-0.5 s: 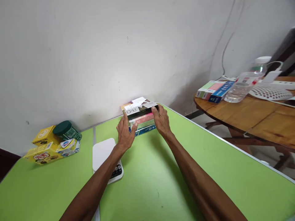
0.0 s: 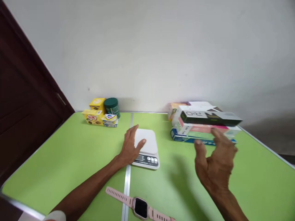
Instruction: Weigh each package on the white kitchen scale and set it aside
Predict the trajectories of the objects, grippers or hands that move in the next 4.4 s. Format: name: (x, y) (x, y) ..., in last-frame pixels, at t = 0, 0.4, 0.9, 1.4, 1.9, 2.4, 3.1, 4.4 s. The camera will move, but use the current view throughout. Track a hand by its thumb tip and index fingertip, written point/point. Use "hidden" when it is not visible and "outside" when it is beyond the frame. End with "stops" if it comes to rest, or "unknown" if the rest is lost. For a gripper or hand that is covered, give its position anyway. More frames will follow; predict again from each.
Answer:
small white and yellow soap box: (110, 120) (110, 120) (111, 121) (108, 132) (133, 136) (142, 138) (142, 140) (234, 160)
left hand: (143, 139)/(138, 126) (106, 128)/(100, 123) (104, 124)/(102, 123) (98, 130)/(103, 131) (122, 136)/(126, 132) (131, 138)/(132, 133) (126, 140)/(121, 130) (223, 170)/(217, 154)
right hand: (197, 141)/(212, 126) (107, 125)/(118, 117) (110, 126)/(114, 121) (109, 139)/(113, 132) (135, 146)/(139, 136) (143, 149)/(147, 134) (163, 151)/(167, 147) (247, 175)/(247, 160)

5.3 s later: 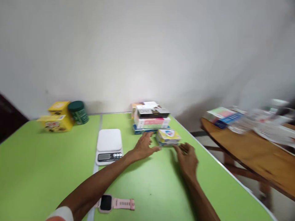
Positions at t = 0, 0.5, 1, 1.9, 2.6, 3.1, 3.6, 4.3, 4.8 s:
long yellow snack box: (55, 123) (55, 123) (57, 124) (81, 132) (113, 136) (113, 136) (116, 134) (146, 136) (157, 135)
left hand: (160, 149)/(154, 134) (52, 132)/(40, 134) (43, 125)/(48, 123) (63, 145)/(65, 132) (84, 142)/(84, 134) (82, 141)/(82, 133) (108, 156)/(100, 136) (145, 153)/(131, 136) (158, 156)/(138, 137)
right hand: (176, 144)/(183, 142) (100, 146)/(104, 140) (62, 130)/(73, 120) (87, 143)/(97, 128) unknown

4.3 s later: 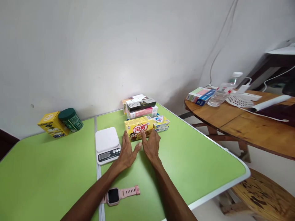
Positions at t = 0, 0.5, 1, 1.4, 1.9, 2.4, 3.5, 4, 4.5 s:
long yellow snack box: (139, 128) (147, 126) (145, 127) stops
dark green lidded tub: (71, 120) (71, 120) (71, 120) (71, 120) (76, 121) (77, 121) (105, 131) (108, 132) (108, 132)
left hand: (140, 144)/(125, 132) (151, 143)/(132, 132) (89, 138)/(80, 130) (79, 136)/(70, 132) (83, 128)/(70, 126) (86, 129)/(72, 124) (106, 144)/(92, 130) (91, 141)/(88, 134) (92, 140)/(89, 134)
right hand: (143, 131)/(150, 128) (143, 134)/(148, 131) (115, 138)/(117, 131) (75, 117)/(79, 119) (82, 110)/(78, 116) (80, 107)/(77, 114) (117, 124)/(111, 125) (124, 128)/(121, 126) (124, 128)/(120, 127)

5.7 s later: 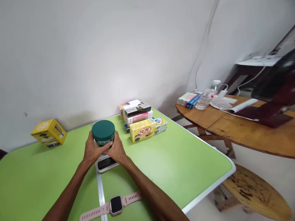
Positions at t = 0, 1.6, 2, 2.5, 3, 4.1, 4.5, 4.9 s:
dark green lidded tub: (104, 134) (167, 130) stops
yellow cube box marked WATER: (49, 133) (49, 133) (52, 134) (51, 144) (57, 181) (102, 138) stops
left hand: (111, 140)/(99, 130) (62, 153)/(42, 157) (66, 139)/(42, 142) (63, 150)/(47, 152) (68, 193)/(54, 183) (93, 154)/(84, 141) (85, 154)/(83, 149) (88, 157)/(82, 150)
right hand: (102, 146)/(110, 128) (104, 175)/(105, 159) (63, 177)/(73, 157) (65, 188)/(70, 166) unknown

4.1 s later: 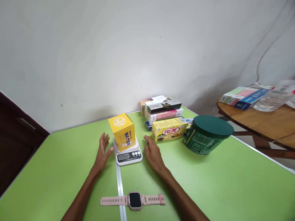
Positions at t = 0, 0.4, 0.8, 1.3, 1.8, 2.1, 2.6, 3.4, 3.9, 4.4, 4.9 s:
yellow cube box marked WATER: (123, 132) (123, 132) (123, 132) (121, 132) (161, 140) (189, 145) (187, 142) (186, 140) (142, 132) (124, 131) (124, 132)
left hand: (113, 146)/(104, 133) (105, 145)/(103, 140) (108, 148)/(102, 141) (125, 138)/(114, 125) (163, 153)/(148, 130) (191, 160)/(174, 133) (184, 167)/(165, 142) (191, 161)/(170, 131) (144, 150)/(132, 128) (122, 145)/(114, 127) (109, 143)/(110, 140)
right hand: (144, 145)/(142, 135) (145, 147)/(142, 137) (144, 147)/(140, 137) (138, 148)/(134, 132) (176, 159)/(181, 141) (200, 164)/(213, 149) (207, 167)/(205, 161) (195, 165)/(194, 151) (152, 149)/(150, 141) (137, 145)/(133, 135) (146, 147)/(143, 141)

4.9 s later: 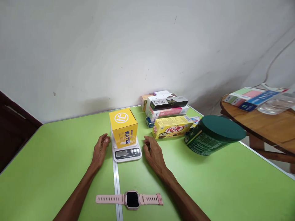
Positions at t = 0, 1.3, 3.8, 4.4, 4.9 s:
dark green lidded tub: (213, 135) (213, 135) (174, 141) (121, 128) (122, 129)
yellow cube box marked WATER: (124, 128) (70, 132) (68, 118) stops
left hand: (107, 139)/(108, 135) (72, 140)/(68, 133) (180, 163)/(164, 136) (126, 140)/(116, 127) (103, 138)/(102, 130)
right hand: (146, 145)/(143, 138) (83, 144)/(80, 131) unknown

